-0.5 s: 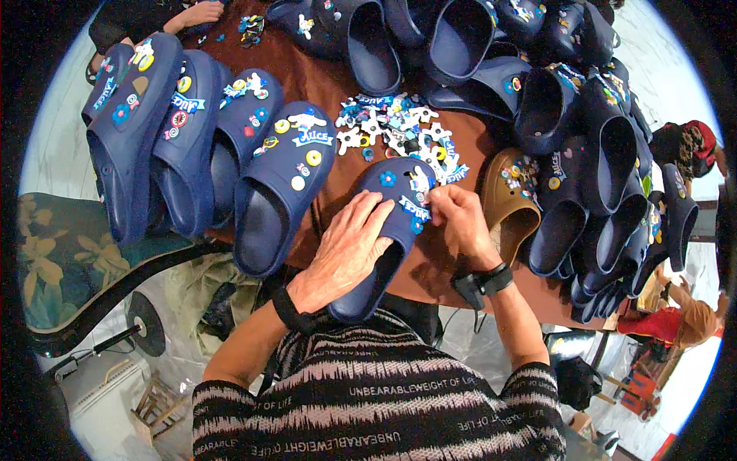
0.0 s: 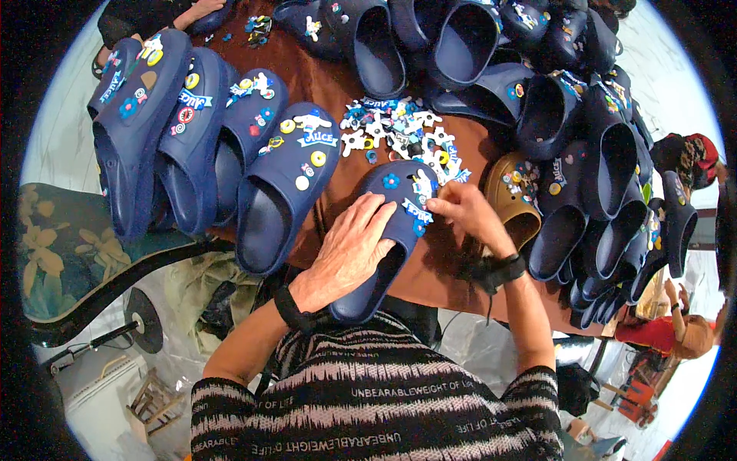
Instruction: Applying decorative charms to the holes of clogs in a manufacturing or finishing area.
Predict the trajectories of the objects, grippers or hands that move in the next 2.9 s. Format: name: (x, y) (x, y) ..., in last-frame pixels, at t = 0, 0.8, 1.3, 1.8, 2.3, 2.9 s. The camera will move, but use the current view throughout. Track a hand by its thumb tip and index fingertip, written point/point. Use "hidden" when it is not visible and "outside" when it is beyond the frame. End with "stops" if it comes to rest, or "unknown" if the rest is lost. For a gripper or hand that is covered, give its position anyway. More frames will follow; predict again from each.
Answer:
small dark charm: hidden hidden (418, 154) (414, 152) (375, 201) hidden
left hand: (388, 244)/(392, 205) (378, 245)/(371, 211) stops
right hand: (434, 200)/(442, 204) (436, 137)/(435, 131) (422, 153)/(425, 148) (422, 155)/(427, 152) (388, 194)/(381, 191) (397, 206)/(385, 203)

